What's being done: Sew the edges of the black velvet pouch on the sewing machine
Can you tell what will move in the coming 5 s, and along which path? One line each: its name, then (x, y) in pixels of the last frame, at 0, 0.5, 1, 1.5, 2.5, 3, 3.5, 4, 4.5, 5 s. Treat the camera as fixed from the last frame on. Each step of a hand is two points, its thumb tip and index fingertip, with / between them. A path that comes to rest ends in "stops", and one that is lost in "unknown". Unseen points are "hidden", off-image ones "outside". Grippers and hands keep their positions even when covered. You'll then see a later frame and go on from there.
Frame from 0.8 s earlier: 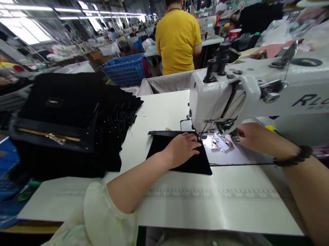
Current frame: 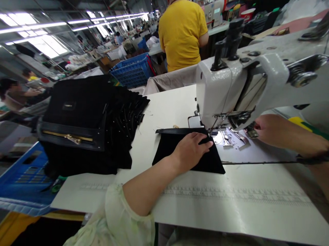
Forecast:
right hand: (250, 132)/(259, 135) (247, 129)/(253, 134) (249, 122)/(261, 129) (247, 122)/(254, 125) stops

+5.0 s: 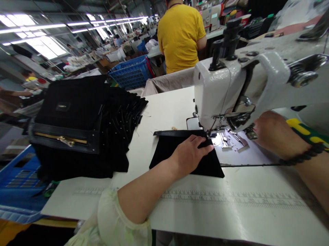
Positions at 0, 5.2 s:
left hand: (202, 151)/(210, 148) (207, 149)/(202, 137)
right hand: (250, 120)/(253, 134) (223, 140)/(228, 135)

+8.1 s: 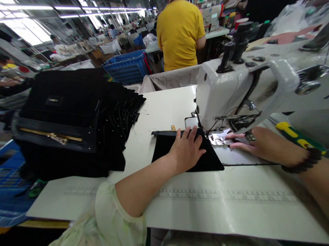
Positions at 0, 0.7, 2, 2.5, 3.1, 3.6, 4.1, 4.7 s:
left hand: (205, 150)/(200, 136) (206, 150)/(204, 139) (205, 150)/(204, 139) (206, 151)/(205, 141) (205, 150)/(205, 141) (199, 151)/(212, 148) (206, 154)/(211, 145) (215, 162)/(212, 145)

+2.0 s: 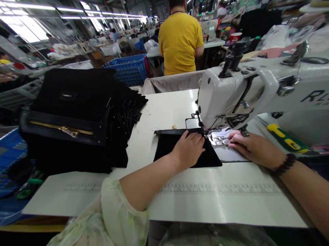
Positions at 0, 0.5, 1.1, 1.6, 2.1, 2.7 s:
left hand: (204, 148)/(203, 139) (205, 149)/(205, 141) (205, 149)/(205, 141) (200, 150)/(211, 147) (206, 152)/(210, 144) (214, 159)/(211, 144)

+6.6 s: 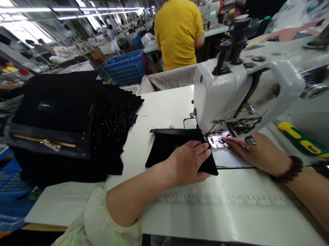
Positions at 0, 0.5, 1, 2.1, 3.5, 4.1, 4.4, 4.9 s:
black velvet pouch: (181, 150) (181, 150) (182, 149) (182, 148) stops
left hand: (211, 176)/(209, 151) (212, 177)/(209, 152) (212, 174)/(209, 150) (210, 173)/(208, 150) (210, 168)/(207, 145) (212, 168)/(206, 159) (211, 162)/(207, 159) (207, 158)/(209, 156)

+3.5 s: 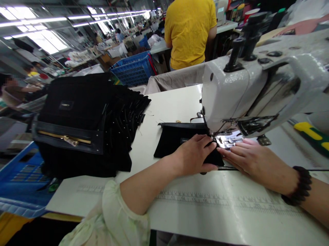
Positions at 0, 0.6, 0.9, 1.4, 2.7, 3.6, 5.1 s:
left hand: (218, 169)/(214, 145) (220, 168)/(213, 159) (219, 163)/(215, 159) (215, 157)/(217, 156) (215, 162)/(215, 159) (216, 163)/(217, 161) (218, 164)/(218, 161)
right hand: (227, 157)/(219, 151) (233, 165)/(223, 161) (231, 167)/(230, 166) (227, 165)/(226, 165) (232, 169)/(225, 169) (228, 168)/(229, 171) (230, 170)/(230, 171)

